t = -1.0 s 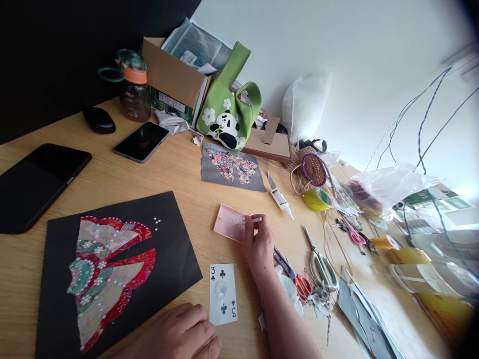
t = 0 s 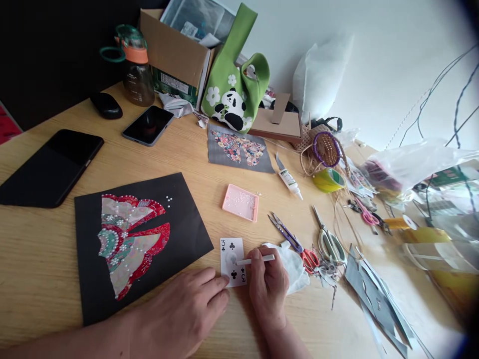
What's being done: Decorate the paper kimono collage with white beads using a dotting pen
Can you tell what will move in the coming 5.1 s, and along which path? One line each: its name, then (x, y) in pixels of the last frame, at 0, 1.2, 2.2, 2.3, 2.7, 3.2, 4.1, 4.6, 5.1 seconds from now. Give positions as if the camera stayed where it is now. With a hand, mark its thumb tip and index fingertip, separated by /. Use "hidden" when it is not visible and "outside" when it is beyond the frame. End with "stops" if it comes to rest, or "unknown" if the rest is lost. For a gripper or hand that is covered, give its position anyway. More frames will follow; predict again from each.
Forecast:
white dotting pen: (255, 260) (254, 258) (251, 250) (238, 241) (173, 204) (170, 200) stops
left hand: (214, 307)/(230, 301) (215, 308)/(228, 301) (220, 303)/(218, 304) (205, 300)/(205, 298) (140, 248)/(153, 239) (144, 248)/(152, 233) (156, 250)/(155, 228) stops
right hand: (256, 251)/(251, 261) (253, 249)/(248, 261) (251, 238)/(245, 250) (238, 230)/(232, 241) (171, 196)/(173, 210) (167, 195)/(171, 204) stops

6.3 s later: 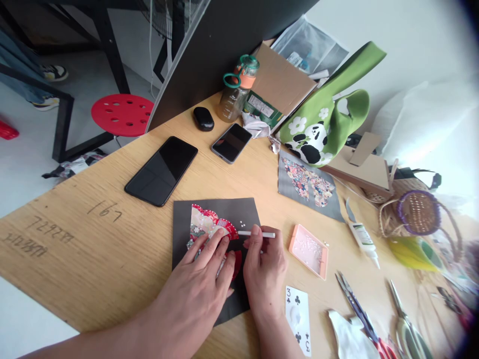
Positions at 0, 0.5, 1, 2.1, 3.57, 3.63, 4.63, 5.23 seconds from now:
white dotting pen: (256, 233) (256, 234) (256, 234) (385, 276) (342, 256) (342, 256) (378, 299) (345, 341)
right hand: (257, 229)/(253, 236) (257, 228)/(253, 236) (257, 229)/(252, 236) (397, 271)/(370, 274) (339, 251)/(332, 256) (338, 251)/(332, 256) (388, 291)/(361, 297) (354, 331)/(334, 342)

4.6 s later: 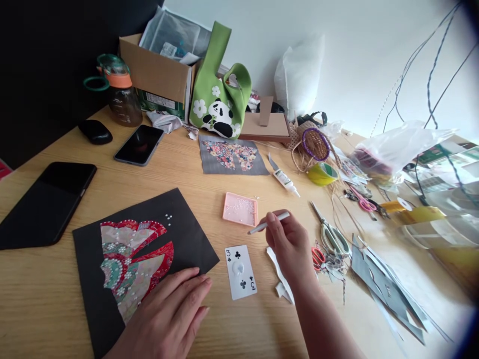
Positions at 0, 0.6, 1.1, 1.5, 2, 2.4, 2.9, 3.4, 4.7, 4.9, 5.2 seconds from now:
white dotting pen: (269, 222) (265, 266) (263, 266) (261, 266) (260, 266) (260, 265) (258, 258) (178, 224) (171, 224) stops
left hand: (203, 303)/(214, 286) (201, 306)/(213, 287) (201, 303)/(215, 285) (200, 303)/(214, 286) (200, 306)/(213, 287) (198, 305)/(212, 285) (198, 306)/(212, 287) (151, 304)/(169, 281) (155, 292)/(166, 286) stops
right hand: (268, 213)/(263, 227) (267, 255)/(262, 271) unknown

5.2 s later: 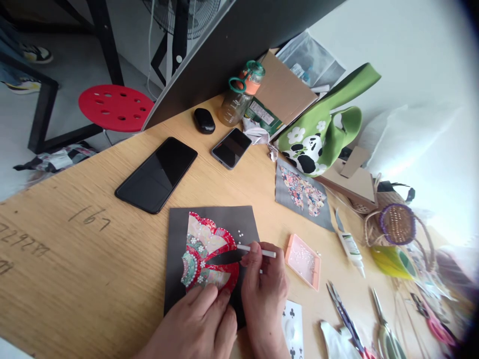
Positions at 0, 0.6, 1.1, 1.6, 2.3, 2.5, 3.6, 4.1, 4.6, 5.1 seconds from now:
white dotting pen: (256, 250) (255, 250) (256, 250) (257, 250) (257, 250) (257, 252) (348, 282) (345, 288) stops
left hand: (223, 317)/(228, 314) (224, 317)/(230, 309) (224, 319)/(231, 309) (223, 320)/(230, 312) (223, 321)/(228, 316) (221, 322)/(227, 317) (260, 352)/(262, 332) (229, 268)/(239, 256) (219, 262)/(239, 247) (221, 260)/(241, 248)
right hand: (256, 246)/(252, 252) (256, 247)/(251, 253) (257, 247)/(252, 253) (257, 247)/(253, 253) (257, 247)/(253, 254) (258, 247)/(254, 254) (360, 280)/(339, 281) (353, 286)/(330, 283) (357, 289)/(332, 285) (354, 287)/(332, 285)

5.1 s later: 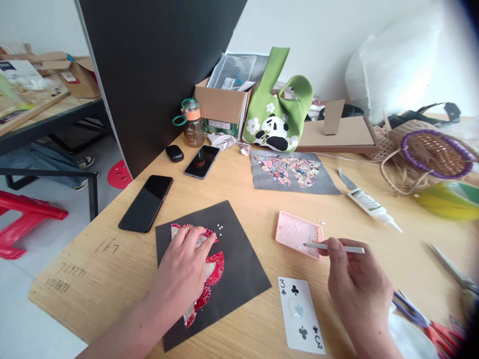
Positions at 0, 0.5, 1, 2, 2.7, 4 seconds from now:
white dotting pen: (334, 247) (335, 248) (339, 247) (337, 255) (346, 257) (358, 258)
left hand: (197, 251)/(216, 238) (197, 251)/(216, 239) (196, 248)/(215, 238) (207, 240)/(211, 245) (205, 231)/(205, 241) (236, 228)/(238, 240)
right hand: (330, 240)/(327, 249) (331, 240)/(328, 249) (334, 239)/(332, 249) (335, 248)/(328, 254) (345, 252)/(337, 257) (360, 252)/(350, 258)

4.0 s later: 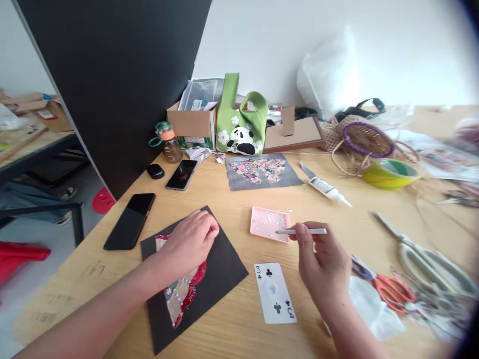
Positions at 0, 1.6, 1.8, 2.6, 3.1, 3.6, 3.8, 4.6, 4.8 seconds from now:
white dotting pen: (302, 231) (278, 220) (277, 220) (274, 223) (292, 225) (302, 298) stops
left hand: (212, 228)/(214, 238) (218, 285)/(238, 289) (220, 289)/(240, 291) (220, 284)/(238, 285) (216, 301)/(238, 293) (225, 296)/(240, 295) (224, 296)/(238, 295) (223, 300)/(238, 298) (224, 300)/(238, 297)
right hand: (300, 226)/(298, 233) (274, 217)/(275, 225) (274, 217)/(275, 224) (269, 220)/(271, 227) (291, 220)/(291, 230) (297, 288)/(296, 300) (295, 287)/(294, 299) stops

